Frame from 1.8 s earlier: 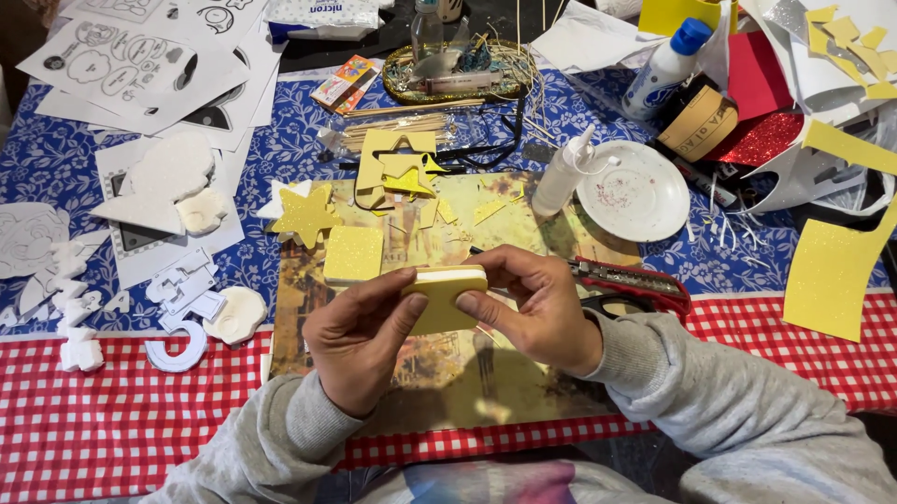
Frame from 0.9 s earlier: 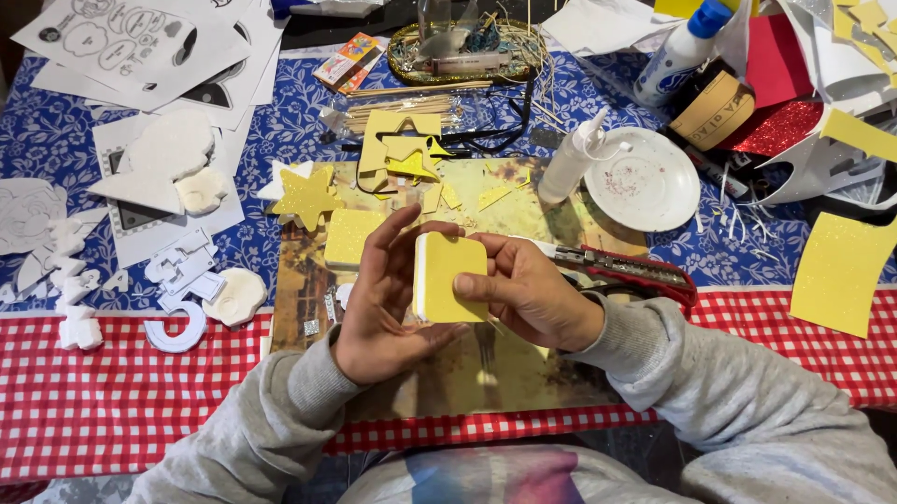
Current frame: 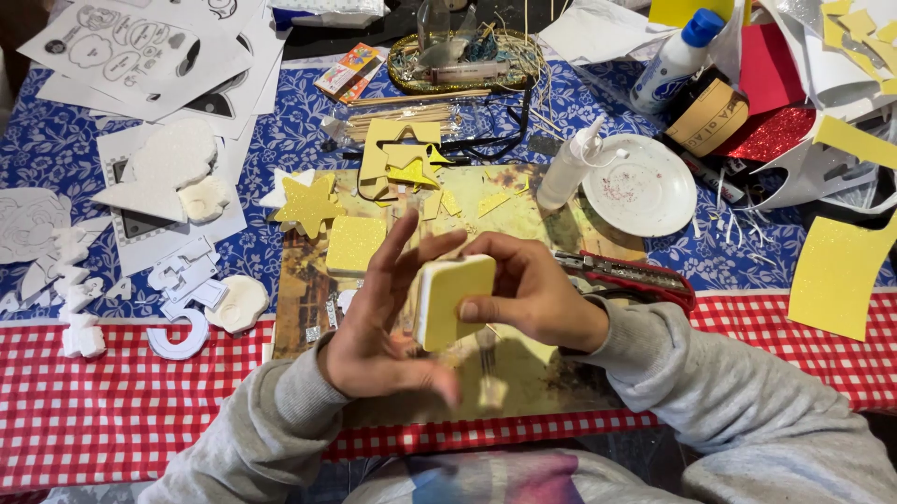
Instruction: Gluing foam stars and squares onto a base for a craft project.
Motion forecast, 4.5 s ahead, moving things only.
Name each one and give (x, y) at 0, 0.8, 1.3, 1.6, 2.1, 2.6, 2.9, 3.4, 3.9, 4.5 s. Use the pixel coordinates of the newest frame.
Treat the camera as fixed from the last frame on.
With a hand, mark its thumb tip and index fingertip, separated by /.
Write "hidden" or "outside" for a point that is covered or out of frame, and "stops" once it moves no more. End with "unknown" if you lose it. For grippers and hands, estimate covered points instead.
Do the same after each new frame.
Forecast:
yellow and white foam square: (455, 301) (458, 291) (460, 290) (449, 283) (450, 272) (431, 255) (430, 262) (434, 261) (440, 252) (431, 255)
left hand: (446, 402)/(408, 215) (446, 313)/(428, 282) (442, 306)/(430, 278) (431, 305)/(389, 243) (430, 289)/(377, 227) (421, 273)/(374, 217) (428, 275)/(388, 214) (437, 280)/(394, 211) (437, 277)/(391, 211) (454, 310)/(377, 226)
right hand: (470, 307)/(455, 275) (478, 299)/(466, 257) (477, 292)/(485, 249) (480, 291)/(499, 211) (477, 273)/(488, 206) (466, 279)/(473, 200) (463, 279)/(464, 214) (463, 266)/(463, 216) (465, 258)/(467, 209) (464, 252)/(446, 232)

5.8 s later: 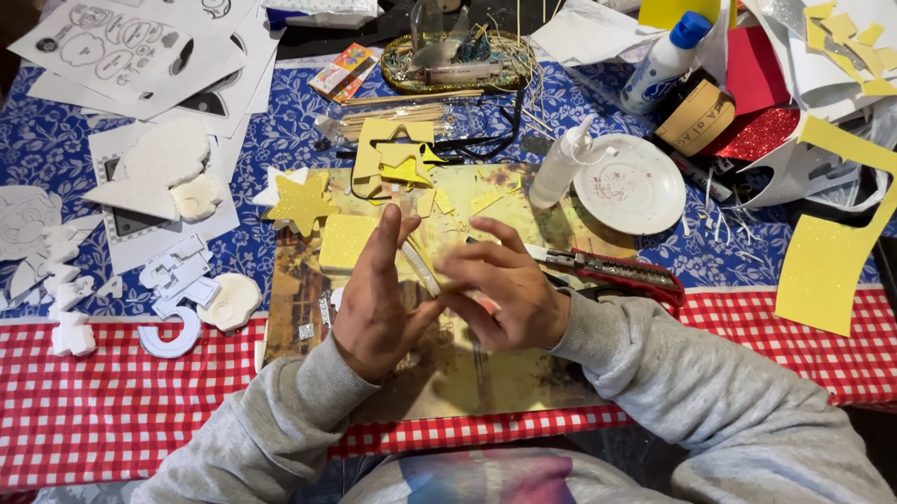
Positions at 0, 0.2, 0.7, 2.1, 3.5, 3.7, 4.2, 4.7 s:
yellow and white foam square: (419, 262) (416, 260) (443, 254) (336, 204) (358, 247) stops
yellow foam star: (301, 202) (301, 202) (301, 202) hidden (312, 196) (311, 196) (311, 191) (288, 158)
white foam star: (279, 186) (279, 186) (279, 186) hidden (289, 176) (286, 172) (293, 168) (265, 133)
left hand: (438, 302)/(385, 210) (444, 292)/(378, 209) (438, 293)/(443, 237) (314, 215)/(257, 169) (314, 206)/(264, 154) (306, 203)/(269, 160) (326, 202)/(267, 162) (298, 168)/(287, 159)
right hand: (446, 299)/(446, 267) (453, 298)/(462, 282) (433, 298)/(444, 222) (484, 219)/(475, 188) (472, 231)/(468, 204) (472, 231)/(468, 204) (473, 227)/(469, 202) (493, 202)/(491, 176)

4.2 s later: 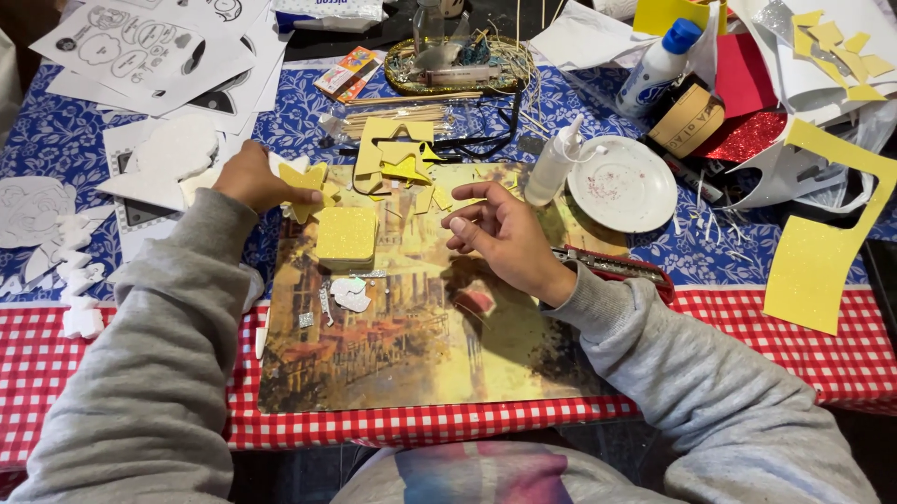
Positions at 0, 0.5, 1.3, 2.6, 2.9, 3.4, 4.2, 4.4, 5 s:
yellow foam star: (303, 188) (279, 153) (434, 208) (449, 298) (440, 298) stops
white foam star: (286, 167) (258, 131) (429, 182) (418, 189) (422, 192) (434, 199) (439, 258) (421, 246) (449, 277)
clear glue bottle: (554, 164) (554, 164) (554, 164) (552, 136) (557, 123) (582, 77) (499, 212) (502, 151) (701, 158)
left hand: (318, 200)/(261, 160) (290, 165)/(280, 157) (440, 235)/(422, 175) (438, 281)/(445, 260) (412, 208)/(406, 159) (424, 226)/(415, 172) (444, 298)/(433, 230) (417, 279)/(421, 216) (431, 303)/(466, 246)
right hand: (458, 222)/(456, 199) (478, 198)/(477, 173) (594, 128)/(641, 98) (544, 163)/(528, 149) (567, 134)/(533, 115) (575, 141)/(564, 82) (473, 254)/(473, 230) (518, 193)/(527, 158) (822, 187)/(725, 83)

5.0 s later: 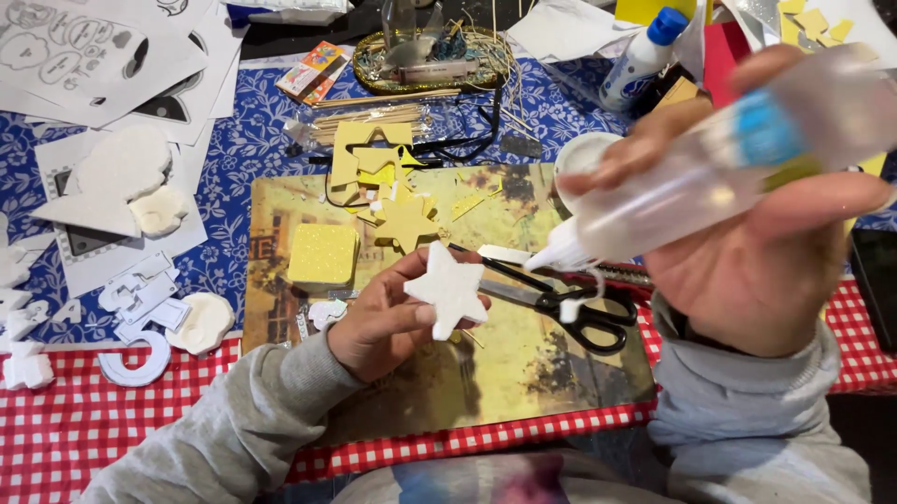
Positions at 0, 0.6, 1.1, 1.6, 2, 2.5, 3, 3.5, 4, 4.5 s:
clear glue bottle: (715, 168) (720, 156) (595, 235) (610, 208) (595, 246) (605, 237) (599, 234) (594, 248) (598, 239) (591, 242)
left hand: (432, 316)/(462, 253) (430, 308)/(448, 237) (439, 321)/(461, 252) (428, 324)/(458, 253) (431, 327)/(460, 260) (433, 326)/(462, 259) (433, 325)/(459, 255) stops
right hand: (850, 203)/(740, 92) (784, 215)/(785, 78) (555, 287)/(563, 207) (613, 272)/(555, 162) (581, 320)/(548, 201) (591, 318)/(560, 194) (573, 307)/(548, 193) (544, 307)/(545, 234) (550, 297)/(549, 215) (550, 316)/(533, 205)

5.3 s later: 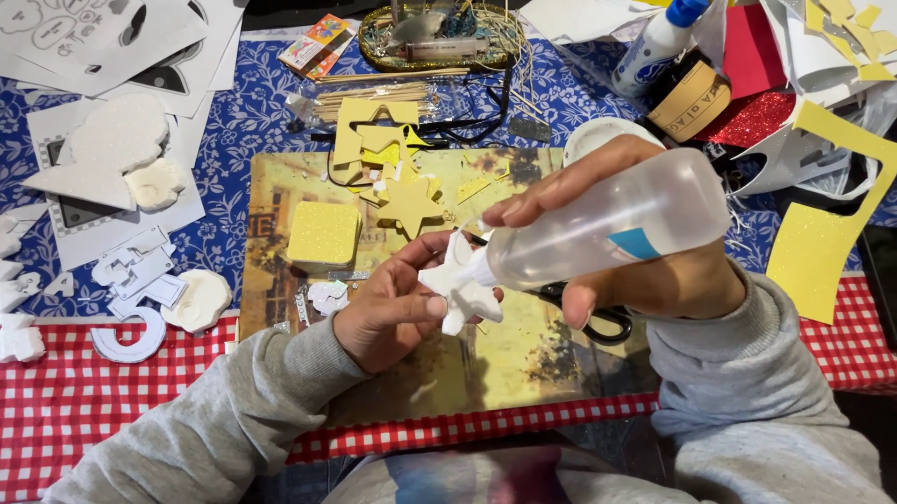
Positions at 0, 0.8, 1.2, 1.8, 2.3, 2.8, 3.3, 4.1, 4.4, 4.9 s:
white foam star: (461, 283) (462, 284) (463, 284) (462, 284) (468, 291) (471, 295) (471, 302) (470, 297) (472, 297) (459, 285)
clear glue bottle: (605, 224) (629, 221) (605, 243) (599, 243) (595, 254) (594, 257) (595, 257) (598, 252) (609, 218) (608, 221)
left hand: (441, 308)/(465, 239) (442, 308)/(465, 241) (441, 310)/(467, 241) (441, 309)/(468, 239) (447, 316)/(473, 250) (450, 319)/(473, 252) (452, 333)/(474, 258) (448, 322)/(474, 254) (450, 325)/(475, 254) (437, 313)/(465, 240)
right hand: (580, 316)/(557, 209) (604, 300)/(587, 193) (554, 301)/(571, 233) (549, 310)/(558, 228) (540, 311)/(556, 246) (545, 316)/(559, 253) (545, 318)/(556, 248) (543, 300)/(550, 240) (552, 271)/(570, 212) (551, 277)/(563, 208)

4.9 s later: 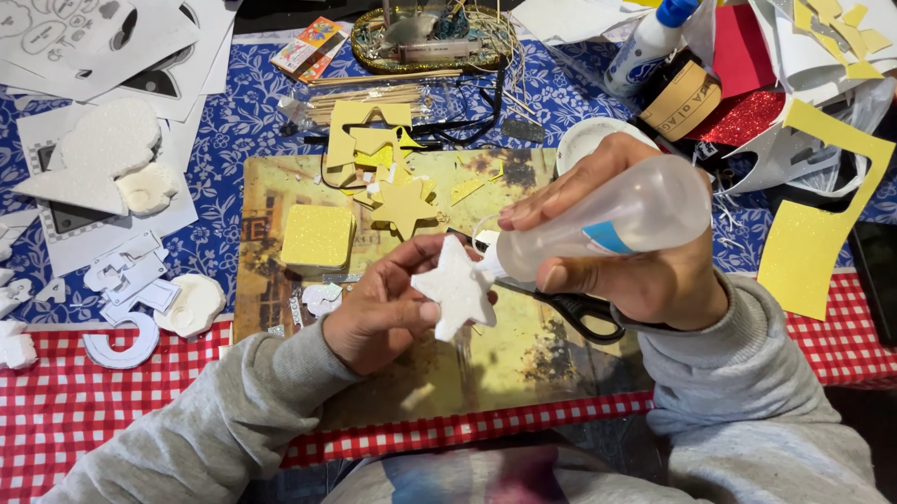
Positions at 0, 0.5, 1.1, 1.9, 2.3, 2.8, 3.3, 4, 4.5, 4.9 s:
white foam star: (454, 287) (449, 280) (448, 279) (441, 266) (448, 271) (450, 270) (453, 274) (466, 291) (467, 294) (455, 282)
clear glue bottle: (600, 221) (600, 227) (594, 241) (594, 247) (579, 284) (578, 293) (579, 271) (582, 241) (592, 214) (593, 215)
left hand: (432, 315)/(460, 241) (425, 308)/(452, 234) (427, 310)/(451, 235) (423, 292)/(444, 221) (430, 302)/(447, 229) (435, 298)/(449, 230) (437, 304)/(454, 234) (449, 319)/(464, 252) (446, 321)/(465, 251) (436, 311)/(457, 237)
right hand: (544, 278)/(556, 209) (545, 287)/(555, 218) (545, 298)/(557, 233) (539, 308)/(549, 243) (525, 341)/(530, 270) (522, 351)/(527, 278) (521, 333)/(527, 262) (528, 297)/(540, 229) (535, 270)/(554, 202) (531, 269)/(553, 213)

